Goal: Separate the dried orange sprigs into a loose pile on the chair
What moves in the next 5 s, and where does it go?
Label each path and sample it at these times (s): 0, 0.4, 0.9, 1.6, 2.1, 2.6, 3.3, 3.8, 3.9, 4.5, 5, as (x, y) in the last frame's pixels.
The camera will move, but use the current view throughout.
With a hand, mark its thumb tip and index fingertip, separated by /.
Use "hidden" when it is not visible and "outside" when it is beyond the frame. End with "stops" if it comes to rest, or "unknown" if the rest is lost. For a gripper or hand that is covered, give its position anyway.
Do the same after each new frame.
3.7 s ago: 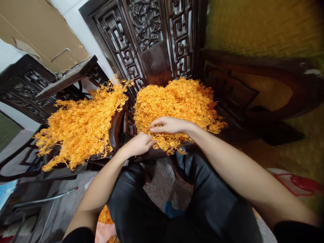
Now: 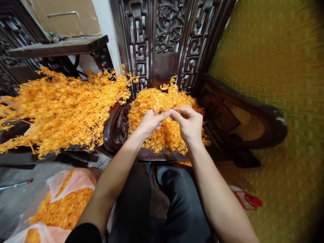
dried orange sprig: (167, 100) (156, 87) (165, 93) (177, 100) (183, 105) (172, 113) (164, 121) (165, 130) (166, 132) (161, 135) (162, 136)
left hand: (175, 111)/(166, 116) (161, 98)/(154, 107) unknown
right hand: (172, 111)/(172, 110) (178, 109)/(179, 114) (167, 119)/(173, 120) (184, 112)/(180, 114) (201, 159)/(204, 159) (196, 95)/(197, 77) unknown

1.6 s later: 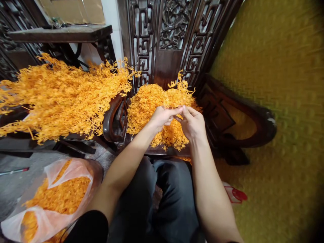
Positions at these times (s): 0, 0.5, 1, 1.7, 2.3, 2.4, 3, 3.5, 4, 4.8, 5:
dried orange sprig: (177, 95) (182, 101) (171, 107) (163, 114) (163, 124) (164, 126) (159, 129) (160, 130) (158, 130) stops
left hand: (188, 108)/(179, 113) (181, 115)/(175, 115) (170, 118)/(164, 124) (160, 121)/(152, 132) (159, 129)/(152, 138) (159, 130)/(151, 139) (149, 130)/(143, 137) (151, 131)/(145, 134) (150, 130)/(144, 131) (147, 133)/(143, 135) (147, 131)/(142, 132)
right hand: (183, 107)/(179, 109) (196, 154)/(198, 155) (195, 89)/(198, 73) unknown

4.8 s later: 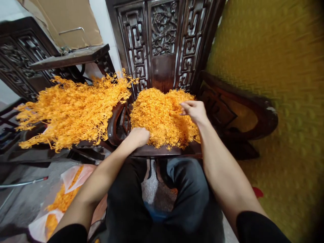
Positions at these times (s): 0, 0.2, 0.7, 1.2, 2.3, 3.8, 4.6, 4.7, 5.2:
dried orange sprig: (158, 134) (158, 132) (161, 131) (163, 132) hidden (164, 129) (165, 127) (164, 126) (160, 132)
left hand: (149, 135)/(145, 137) (148, 133)/(144, 135) (152, 129)/(149, 130) (155, 132)/(152, 134) unknown
right hand: (175, 108)/(177, 111) (177, 109)/(179, 111) (173, 108)/(178, 109) (163, 111)/(166, 112) (175, 105)/(175, 104) (176, 112)/(177, 109) (173, 105)/(171, 102) (167, 113)/(164, 104) (186, 101)/(185, 100)

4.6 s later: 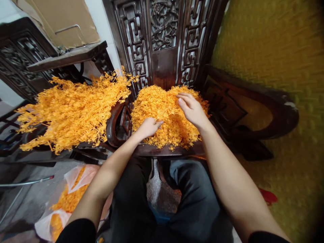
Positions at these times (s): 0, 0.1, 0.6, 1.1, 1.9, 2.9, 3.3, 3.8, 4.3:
dried orange sprig: (166, 126) (166, 125) (161, 131) (161, 123) (154, 121) (145, 120) (150, 126) (166, 112) (231, 169)
left hand: (164, 121)/(159, 129) (162, 122)/(158, 128) (157, 129)/(152, 135) (157, 122)/(154, 130) (150, 119)/(150, 126) (146, 116)/(146, 124) (160, 128)/(160, 127) (176, 128)/(170, 104) (190, 184)/(190, 158)
right hand: (175, 102)/(173, 99) (167, 111)/(165, 102) (189, 97)/(188, 96) (171, 103)/(171, 103) (158, 120)/(162, 115) (175, 108)/(178, 105) (171, 103)/(174, 101) (165, 100)/(162, 99) (226, 169)/(234, 160)

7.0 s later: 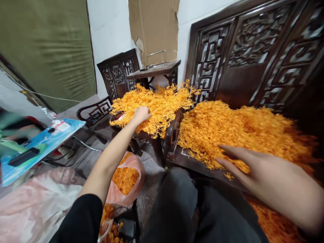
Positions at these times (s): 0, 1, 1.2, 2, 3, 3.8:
bushy dried orange sprig: (154, 115) (165, 107) (167, 109) (164, 111) (169, 103) (165, 112)
left hand: (151, 113)/(150, 113) (165, 89)/(167, 93) (165, 94)/(167, 97) (161, 109)/(161, 110) (160, 104)/(160, 105) (175, 104)/(174, 86)
right hand: (213, 151)/(212, 142) (167, 103)/(165, 100) unknown

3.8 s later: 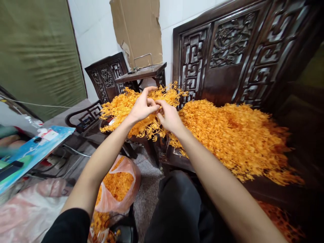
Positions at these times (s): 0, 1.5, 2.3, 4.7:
bushy dried orange sprig: (152, 115) (229, 124) (271, 139) (248, 137)
left hand: (160, 107)/(158, 90) (239, 124)/(232, 121) (217, 113)/(215, 103) unknown
right hand: (159, 111)/(153, 104) (242, 126)/(247, 119) (284, 126)/(287, 129) outside/(311, 118)

